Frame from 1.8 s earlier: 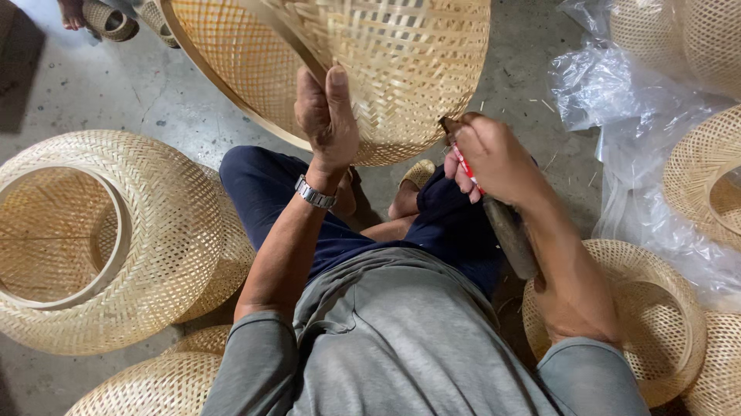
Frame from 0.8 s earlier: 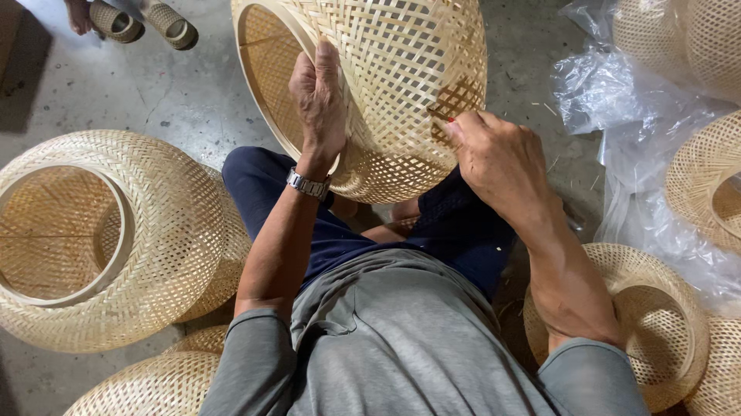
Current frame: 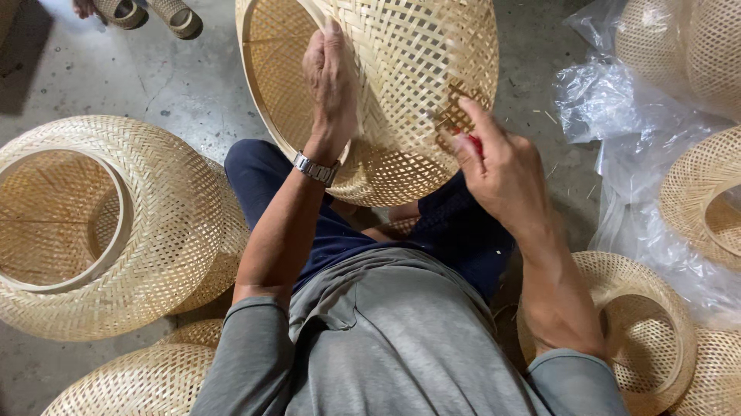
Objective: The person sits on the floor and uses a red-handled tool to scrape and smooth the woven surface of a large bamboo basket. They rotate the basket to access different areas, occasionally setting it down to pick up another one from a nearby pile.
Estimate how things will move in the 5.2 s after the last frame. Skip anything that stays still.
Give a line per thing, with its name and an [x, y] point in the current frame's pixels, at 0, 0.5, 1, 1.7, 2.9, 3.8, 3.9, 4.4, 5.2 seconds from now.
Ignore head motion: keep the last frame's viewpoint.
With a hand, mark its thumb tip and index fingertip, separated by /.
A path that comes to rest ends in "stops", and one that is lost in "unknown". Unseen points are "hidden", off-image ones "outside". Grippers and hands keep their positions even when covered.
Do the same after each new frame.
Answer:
round woven bamboo basket: [370, 83] [369, 82] [399, 89] [442, 88] [404, 91] [404, 98] [412, 92] [396, 87] [409, 82]
red scraping tool with long dark handle: [478, 156] [520, 132] [522, 128] hidden [521, 124] [513, 137] [544, 130] [493, 167] [547, 157]
left hand: [327, 30]/[346, 53] [335, 35]/[352, 58] [345, 72]/[358, 91] [361, 110]/[370, 87] [341, 25]/[366, 37] [354, 28]/[373, 48] [355, 28]/[370, 52] [352, 22]/[385, 29] [387, 32]/[410, 20]
right hand: [456, 136]/[464, 105] [500, 96]/[511, 74] [535, 61]/[515, 94] [532, 81]/[510, 70] [487, 107]/[490, 91] [472, 123]/[479, 101] [509, 98]/[512, 82] [507, 119]/[484, 126] [559, 105]/[547, 84]

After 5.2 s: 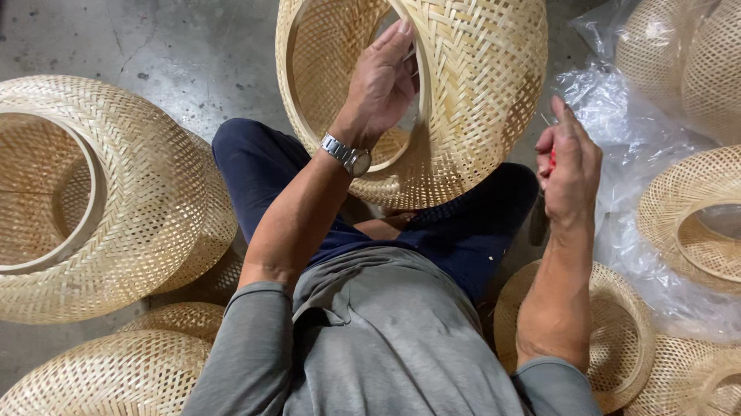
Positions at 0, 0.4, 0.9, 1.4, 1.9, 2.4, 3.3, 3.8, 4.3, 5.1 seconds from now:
round woven bamboo basket: [419, 83] [421, 92] [430, 99] [429, 99] [435, 101] [439, 107] [431, 96] [397, 95] [399, 95] [403, 94]
red scraping tool with long dark handle: [550, 173] [517, 134] [555, 102] [585, 97] [652, 77] [607, 121] [517, 188] [492, 194] [499, 182] [484, 140]
left hand: [402, 29]/[426, 19] [408, 41]/[428, 31] [431, 48]/[455, 44] [439, 53]/[458, 58] [433, 55]/[454, 59] [426, 41]/[426, 62] [383, 6]/[393, 28] [369, 11]/[374, 27] unknown
right hand: [570, 124]/[556, 100] [501, 123]/[506, 89] [484, 119]/[473, 72] [476, 114]/[473, 93] [572, 36]/[570, 25] [598, 63]/[607, 63] [508, 152]/[505, 148] [484, 156]/[484, 155] [494, 142]/[483, 135] [494, 82]/[481, 100]

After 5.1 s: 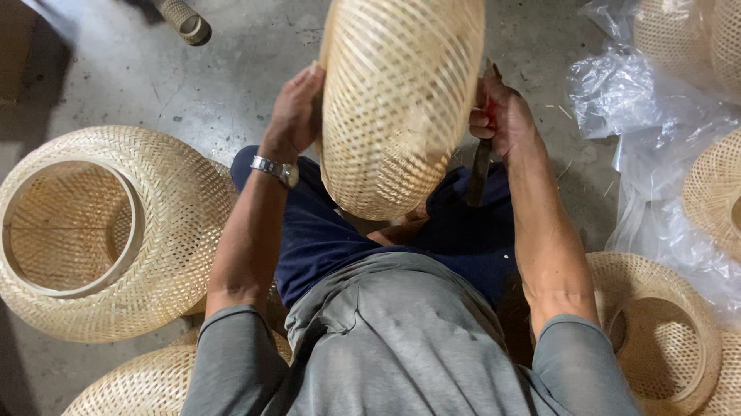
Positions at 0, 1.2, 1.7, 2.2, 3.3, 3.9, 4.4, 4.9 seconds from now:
round woven bamboo basket: [399, 95] [460, 82] [412, 85] [412, 87] [392, 75] [410, 84] [431, 80] [412, 76]
red scraping tool with long dark handle: [486, 129] [545, 130] [524, 132] [489, 130] [526, 119] [512, 83] [537, 94] [521, 160]
left hand: [316, 65]/[339, 72] [371, 22]/[395, 36] [342, 29]/[365, 42] [345, 35]/[369, 47] [300, 74]/[325, 82] [317, 122]/[345, 140] [320, 28]/[373, 54] [337, 24]/[359, 35]
right hand: [490, 71]/[479, 91] [547, 96]/[529, 100] [488, 113]/[495, 105] [459, 119]/[467, 105] [532, 62]/[509, 70] [495, 26]/[494, 50] [515, 53]/[513, 62] [535, 102]/[504, 114]

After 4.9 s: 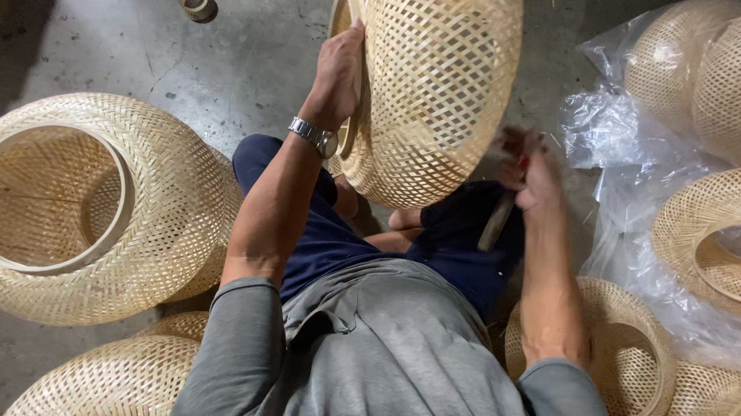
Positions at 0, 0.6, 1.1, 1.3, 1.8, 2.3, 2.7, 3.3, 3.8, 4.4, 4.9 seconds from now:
round woven bamboo basket: [423, 88] [402, 86] [418, 91] [436, 97] [463, 93] [443, 99] [414, 94] [412, 94] [416, 91] [417, 77] [426, 87]
red scraping tool with long dark handle: [516, 183] [489, 205] [525, 133] [519, 167] [570, 126] [535, 159] [541, 152] [504, 140] [503, 135] [537, 136] [521, 130]
left hand: [355, 26]/[375, 40] [346, 43]/[357, 65] [370, 94]/[377, 106] [378, 118]/[380, 130] [307, 8]/[371, 29] [355, 20]/[380, 24] [342, 15]/[361, 30] [361, 31]/[378, 43] [364, 33]/[382, 46] [347, 49]/[356, 72] [348, 98]/[352, 116]
right hand: [536, 129]/[505, 137] [489, 166]/[477, 168] [549, 68]/[518, 90] [543, 82]/[517, 74] [591, 87]/[558, 88] [554, 107]/[525, 121] [518, 127]/[529, 101] [472, 117]/[482, 99] [466, 120]/[474, 103] [562, 71]/[531, 83] [547, 68]/[506, 86]

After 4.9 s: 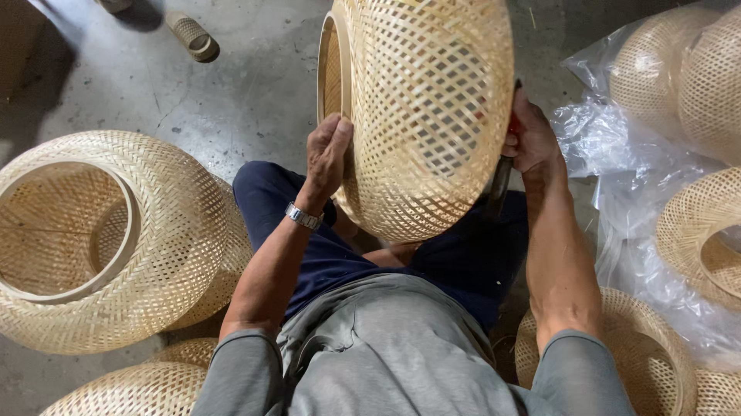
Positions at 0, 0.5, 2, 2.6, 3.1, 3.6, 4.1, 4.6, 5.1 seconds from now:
round woven bamboo basket: [417, 110] [427, 107] [393, 110] [393, 117] [425, 112] [448, 108] [445, 130] [416, 125] [409, 105]
red scraping tool with long dark handle: [509, 144] [520, 149] [472, 154] [510, 142] [513, 128] [540, 138] [505, 213] [513, 187] [502, 201]
left hand: [344, 124]/[349, 140] [326, 53]/[369, 60] [338, 96]/[360, 104] [329, 125]/[349, 131] [319, 126]/[348, 144] [343, 58]/[383, 63] [404, 40]/[408, 58] [393, 48]/[390, 69] [383, 68]/[394, 87]
right hand: [528, 87]/[493, 105] [513, 127]/[493, 111] [438, 143]/[444, 130] [509, 85]/[500, 102] [533, 70]/[493, 86] [544, 110]/[521, 105] [523, 130]/[507, 126] [524, 142]/[505, 152] [509, 154]/[492, 161]

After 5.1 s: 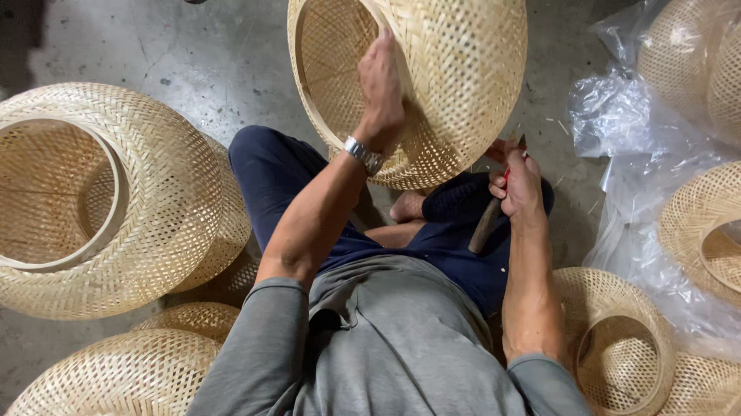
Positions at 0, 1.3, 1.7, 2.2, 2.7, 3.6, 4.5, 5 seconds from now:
round woven bamboo basket: [411, 79] [447, 78] [511, 89] [437, 92] [410, 91] [411, 97] [408, 94] [414, 84]
red scraping tool with long dark handle: [502, 187] [568, 120] [602, 165] [584, 141] [594, 145] [583, 147] [573, 153] [571, 158]
left hand: [385, 35]/[396, 57] [421, 139]/[420, 142] [422, 178]/[434, 148] outside outside outside outside outside
right hand: [515, 139]/[495, 145] [611, 47]/[553, 77] [608, 55]/[555, 68] [608, 77]/[573, 81] [533, 134]/[539, 93] [505, 142]/[498, 88] [504, 128]/[530, 64] [522, 113]/[536, 66]

